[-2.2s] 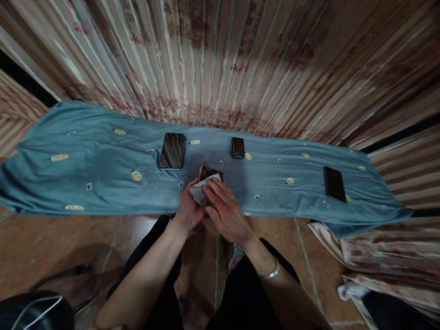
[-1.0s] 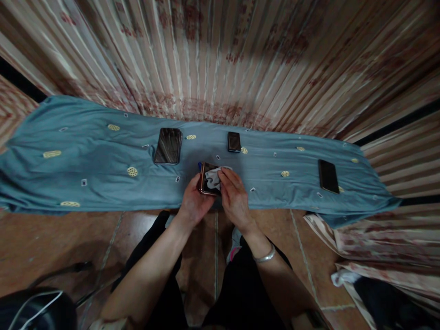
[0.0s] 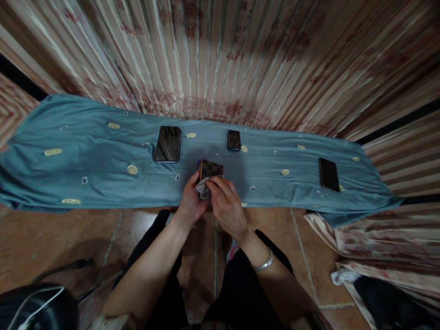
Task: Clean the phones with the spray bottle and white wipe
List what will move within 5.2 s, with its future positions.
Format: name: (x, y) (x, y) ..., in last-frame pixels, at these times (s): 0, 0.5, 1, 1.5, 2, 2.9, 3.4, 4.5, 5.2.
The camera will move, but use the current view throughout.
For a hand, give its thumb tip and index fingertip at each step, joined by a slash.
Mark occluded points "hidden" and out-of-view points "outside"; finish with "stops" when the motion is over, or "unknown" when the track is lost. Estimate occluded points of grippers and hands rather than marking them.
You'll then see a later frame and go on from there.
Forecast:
folded flip phone in checkered case: (212, 172) (213, 172) (212, 171) (205, 171) (210, 173) (211, 175) (206, 175) (204, 197) (202, 173)
left hand: (202, 172)/(208, 172) (203, 174)/(208, 172) (202, 172)/(209, 169) (195, 167)/(203, 165) (201, 171)/(205, 172) (202, 171)/(210, 170) (197, 169)/(205, 169) (199, 180)/(210, 176) (190, 172)/(209, 173)
right hand: (214, 192)/(201, 181) (217, 191)/(206, 180) (218, 189)/(208, 180) (217, 192)/(207, 185) (212, 196)/(199, 188) (223, 194)/(212, 183) (221, 196)/(209, 188) (209, 191)/(201, 172) (202, 195)/(190, 178)

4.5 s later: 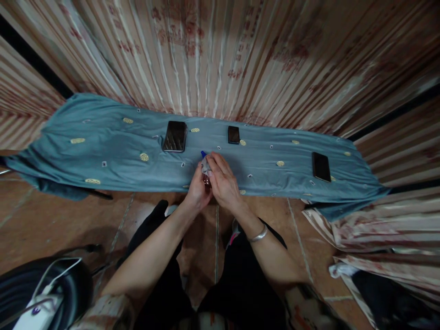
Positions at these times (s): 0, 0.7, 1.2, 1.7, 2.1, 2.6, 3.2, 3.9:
folded flip phone in checkered case: (206, 178) (205, 156) (203, 157) (198, 159) (194, 169) (197, 171) (197, 167) (187, 160)
white wipe: (206, 167) (200, 169) (197, 170) (192, 169) (197, 163) (198, 166) (202, 162) (194, 173)
left hand: (202, 164)/(212, 160) (195, 155)/(211, 156) (189, 155)/(205, 157) (179, 155)/(199, 154) (175, 154)/(193, 156) (183, 159)/(197, 157) (186, 159)/(197, 155) (174, 154)/(183, 149)
right hand: (211, 172)/(204, 157) (204, 174)/(195, 161) (202, 177)/(191, 165) (193, 179)/(189, 160) (205, 173)/(198, 155) (207, 174)/(197, 156) (211, 171)/(203, 154) (203, 180)/(193, 166)

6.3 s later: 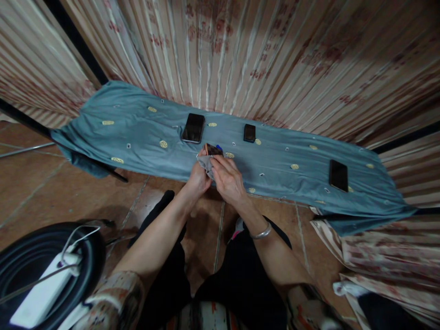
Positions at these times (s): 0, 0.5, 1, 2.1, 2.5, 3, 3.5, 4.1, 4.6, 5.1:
folded flip phone in checkered case: (210, 152) (211, 153) (222, 171) (216, 170) (212, 159) (209, 154) (201, 151) (204, 151) stops
white wipe: (206, 164) (209, 163) (227, 154) (217, 155) (219, 150) (216, 142) (210, 154) (211, 155) (208, 156) (214, 158)
right hand: (213, 169)/(205, 159) (213, 166)/(205, 156) (228, 150)/(221, 149) (222, 157)/(213, 149) (225, 153)/(218, 146) (220, 155)/(218, 141) (217, 165)/(209, 153) (215, 162)/(210, 160) (212, 163)/(207, 160) (218, 161)/(213, 158)

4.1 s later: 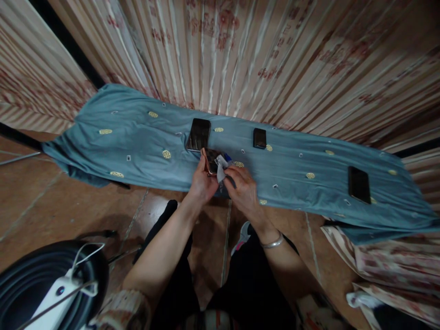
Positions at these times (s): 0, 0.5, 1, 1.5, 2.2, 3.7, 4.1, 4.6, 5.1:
folded flip phone in checkered case: (212, 162) (214, 161) (215, 162) (216, 162) (217, 158) (217, 165) (220, 167) (225, 179) (228, 180)
white wipe: (221, 168) (217, 170) (224, 171) (227, 169) (219, 173) (226, 171) (222, 169) (229, 163) (231, 168)
left hand: (203, 155)/(211, 147) (210, 160)/(217, 159) (211, 156)/(216, 153) (209, 153)/(218, 151) (209, 157)/(220, 157) (204, 153)/(220, 151) (212, 158)/(226, 157) (220, 161)/(232, 157) (225, 162)/(235, 163)
right hand: (226, 175)/(219, 173) (223, 178)/(216, 174) (228, 175)/(223, 171) (231, 174)/(226, 169) (224, 178)/(214, 171) (232, 177)/(220, 172) (228, 178)/(216, 166) (234, 173)/(225, 159) (237, 171)/(228, 157)

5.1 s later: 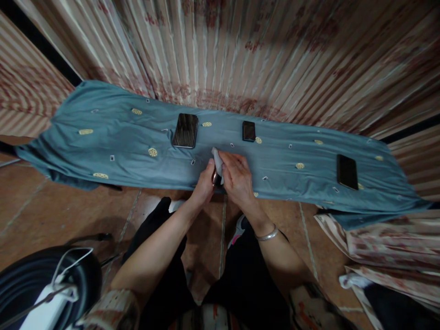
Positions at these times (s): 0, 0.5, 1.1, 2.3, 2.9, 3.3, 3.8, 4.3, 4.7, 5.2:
folded flip phone in checkered case: (216, 175) (218, 169) (212, 164) (208, 161) (214, 172) (224, 181) (219, 174) (218, 168) stops
white wipe: (218, 163) (227, 162) (223, 165) (211, 171) (216, 163) (224, 161) (231, 169) (231, 176) stops
left hand: (212, 157)/(222, 158) (209, 154)/(222, 155) (201, 151)/(215, 151) (208, 157)/(210, 160) (211, 155)/(223, 159) (225, 166)/(229, 163) (217, 156)/(225, 161) (209, 150)/(219, 156) (209, 153)/(205, 156) (228, 166)/(219, 161)
right hand: (224, 166)/(214, 152) (232, 164)/(222, 155) (226, 166)/(220, 155) (216, 177)/(206, 166) (217, 173)/(208, 167) (226, 162)/(219, 158) (233, 161)/(230, 170) (229, 163)/(234, 178) (231, 161)/(232, 169) (231, 162)/(230, 172)

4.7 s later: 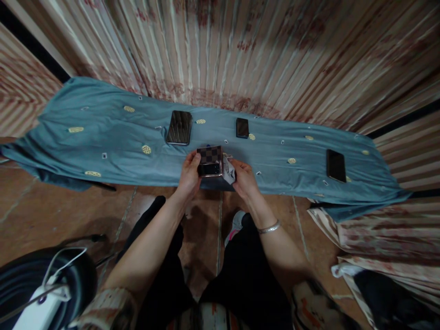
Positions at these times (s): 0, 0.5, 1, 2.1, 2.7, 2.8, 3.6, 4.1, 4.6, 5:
folded flip phone in checkered case: (210, 161) (211, 164) (211, 161) (214, 168) (212, 162) (211, 162) (212, 160) (213, 161) (203, 152) (201, 151)
white wipe: (228, 170) (226, 169) (217, 167) (216, 154) (220, 157) (218, 156) (220, 155) (217, 152) (211, 168) (215, 169)
left hand: (202, 149)/(199, 153) (221, 161)/(213, 157) (214, 156)/(215, 157) (216, 157)/(220, 160) (208, 152)/(216, 155) (209, 152)/(216, 155) (208, 151)/(215, 153) (213, 153)/(218, 154) (196, 144)/(205, 147) (192, 142)/(203, 143)
right hand: (224, 157)/(225, 164) (224, 157)/(224, 168) (219, 166)/(211, 154) (220, 162)/(211, 145) (224, 164)/(215, 149) (222, 164)/(212, 148) (224, 166)/(214, 152) (222, 165)/(210, 150) (218, 173)/(203, 160) (221, 172)/(206, 161)

